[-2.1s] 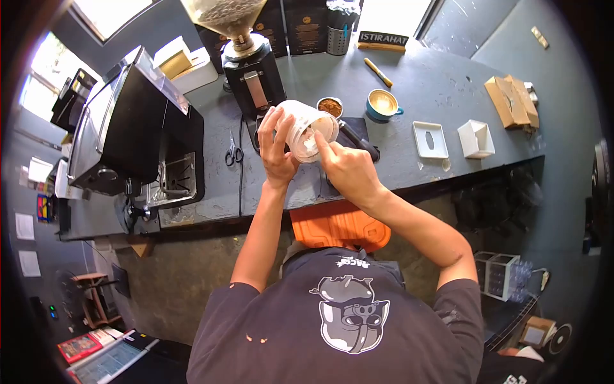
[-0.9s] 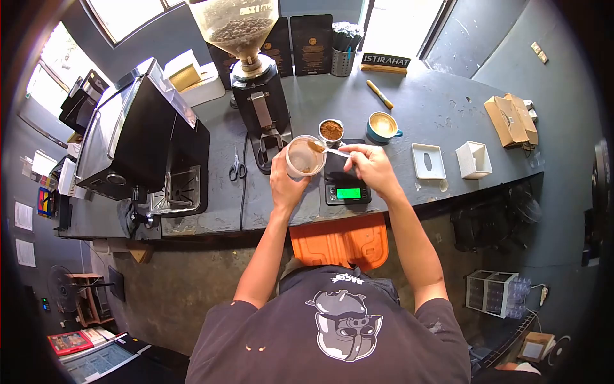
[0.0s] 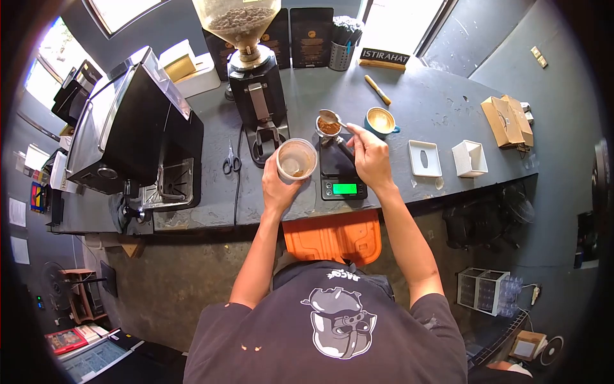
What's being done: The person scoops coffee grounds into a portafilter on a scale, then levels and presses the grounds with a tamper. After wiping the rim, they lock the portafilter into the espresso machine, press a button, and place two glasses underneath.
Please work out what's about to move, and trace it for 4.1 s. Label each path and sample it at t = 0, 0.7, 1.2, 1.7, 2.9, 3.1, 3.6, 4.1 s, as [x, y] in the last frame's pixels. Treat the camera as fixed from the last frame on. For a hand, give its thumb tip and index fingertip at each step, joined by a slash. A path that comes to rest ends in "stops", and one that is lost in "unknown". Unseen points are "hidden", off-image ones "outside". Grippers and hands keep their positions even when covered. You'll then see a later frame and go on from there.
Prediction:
translucent plastic cup: [296, 160] [212, 199] [212, 172] stops
metal spoon: [337, 121] hidden hidden [211, 164] [211, 164] [211, 164] hidden hidden
portafilter with black handle: [334, 134] [334, 134] [334, 133] [335, 134] [178, 300] [151, 297] [128, 276] [129, 275]
left hand: [307, 177]/[284, 149] [232, 205]/[202, 195] [229, 185]/[208, 174] [232, 203]/[188, 178] [134, 274]/[179, 276] [115, 268]/[150, 274] [67, 206]/[54, 180] [79, 183]/[72, 170]
right hand: [356, 138]/[348, 125] [329, 176]/[331, 157] [342, 152]/[349, 136] [340, 151]/[345, 140] [194, 312]/[190, 300] [166, 309]/[162, 297] [138, 290]/[139, 281] [139, 290]/[139, 282]

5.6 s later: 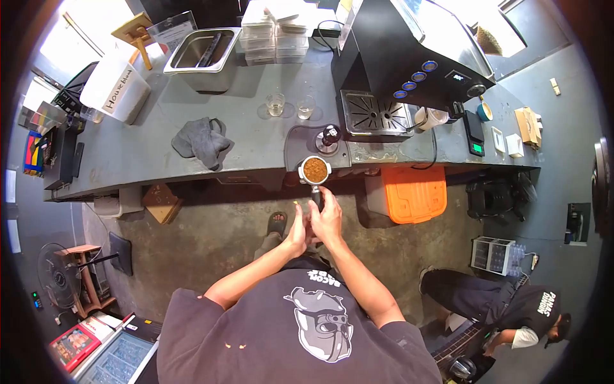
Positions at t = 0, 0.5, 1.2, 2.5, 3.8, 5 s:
portafilter with black handle: [315, 179] [312, 178] [312, 184] [312, 188] [310, 187] [317, 192]
metal tamper with black handle: [328, 139] [328, 139] [326, 138] [313, 166] [308, 168] [314, 172]
left hand: [296, 204]/[319, 211] [302, 208]/[319, 216] [304, 204]/[324, 215] [304, 203]/[324, 215] [305, 204]/[325, 216] [315, 203]/[322, 221]
right hand: [312, 202]/[321, 187] [305, 198]/[314, 186] [326, 141]/[326, 124] [316, 171]/[315, 151] [308, 169]/[311, 163] [313, 180]/[311, 162]

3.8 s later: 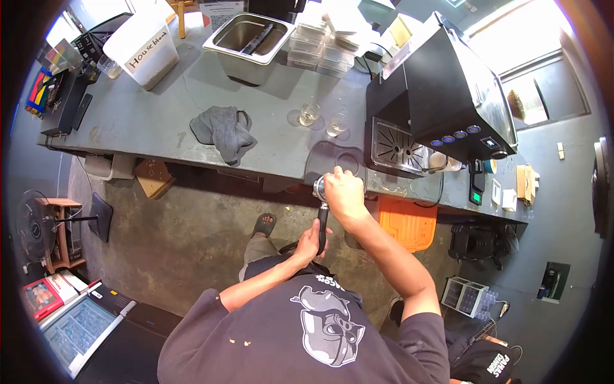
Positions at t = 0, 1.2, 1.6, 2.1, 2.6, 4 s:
portafilter with black handle: [322, 204] [327, 210] [329, 213] [330, 215] [328, 212] [324, 205]
left hand: [314, 219]/[330, 234] [324, 221]/[326, 239] [324, 222]/[325, 239] [326, 226]/[325, 240] [324, 219]/[325, 239] [323, 217]/[327, 237]
right hand: [329, 188]/[332, 183] [330, 199]/[332, 182] [330, 200]/[332, 178] [329, 200]/[330, 178] [330, 196]/[330, 178] [327, 187]/[330, 187]

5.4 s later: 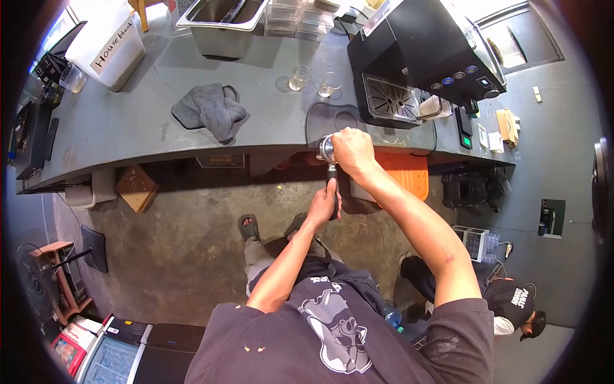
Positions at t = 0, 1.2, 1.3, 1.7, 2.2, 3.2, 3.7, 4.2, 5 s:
portafilter with black handle: [331, 167] [332, 166] [332, 165] [330, 160] [330, 163] [329, 165] [330, 165] [331, 159] [315, 226]
metal tamper with black handle: [331, 148] [341, 146] [345, 147] [362, 122] [348, 143] [340, 149] [341, 147] [355, 125] [350, 123]
left hand: [332, 177]/[339, 199] [333, 174]/[340, 195] [330, 174]/[339, 196] [328, 176]/[336, 184] [329, 176]/[336, 182] [331, 176]/[338, 183] [332, 175]/[339, 183] [329, 175]/[333, 188] [326, 255]/[341, 254]
right hand: [338, 146]/[339, 146] [342, 146]/[353, 133] [352, 144]/[362, 128] [365, 127]/[369, 109] [354, 146]/[355, 125] [340, 155]/[349, 136] [339, 146]/[352, 132] [354, 129]/[355, 110] [347, 126]/[358, 104]

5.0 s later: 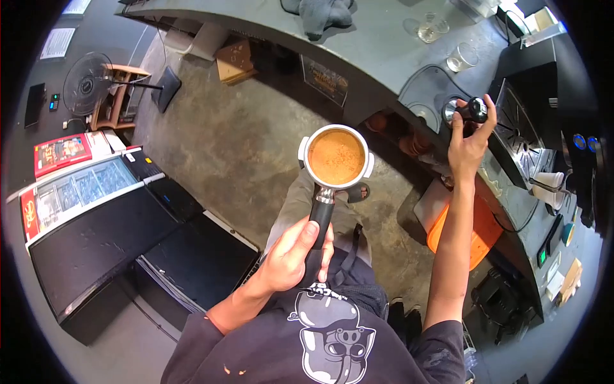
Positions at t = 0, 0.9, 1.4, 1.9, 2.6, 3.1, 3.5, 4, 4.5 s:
portafilter with black handle: [331, 178] [362, 213] [374, 213] [375, 210] [365, 198] [472, 241] [509, 245] [524, 209] [515, 212]
left hand: [309, 220]/[331, 237] [341, 248]/[348, 262] [353, 248]/[347, 249] [353, 252]/[364, 260] [347, 222]/[360, 247] [414, 237]/[414, 227] [463, 130]/[458, 102] [477, 125]/[473, 93] unknown
right hand: [458, 113]/[485, 96] [456, 116]/[468, 106] [458, 120]/[473, 106] [449, 150]/[468, 126] [396, 226]/[381, 217] [464, 248]/[449, 242] [509, 252]/[493, 241] [522, 217]/[507, 206] [512, 223]/[498, 219]

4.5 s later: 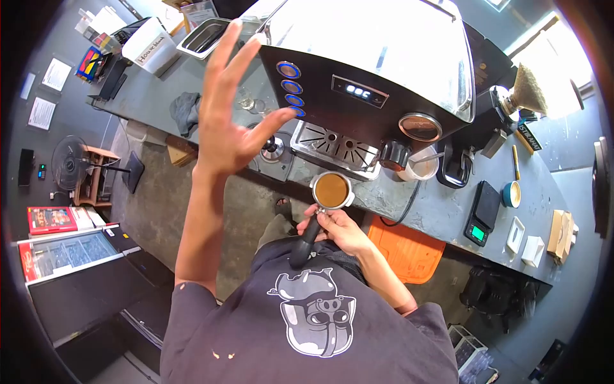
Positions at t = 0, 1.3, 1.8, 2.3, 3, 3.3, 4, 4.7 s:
portafilter with black handle: [325, 203] [383, 219] [371, 227] [372, 227] [366, 228] [361, 235] [358, 234] [350, 228]
left hand: [294, 105]/[266, 43] [328, 115]/[287, 47] [331, 115]/[282, 40] [330, 113]/[279, 38] [328, 112]/[282, 41] [326, 113]/[284, 44] [327, 110]/[282, 42] [312, 103]/[281, 40]
right hand: [319, 212]/[306, 214] [370, 224]/[362, 219] [357, 232]/[351, 227] [359, 233]/[351, 230] [352, 235]/[344, 230] [343, 242]/[336, 238] [338, 245]/[333, 238] [334, 237]/[326, 234]

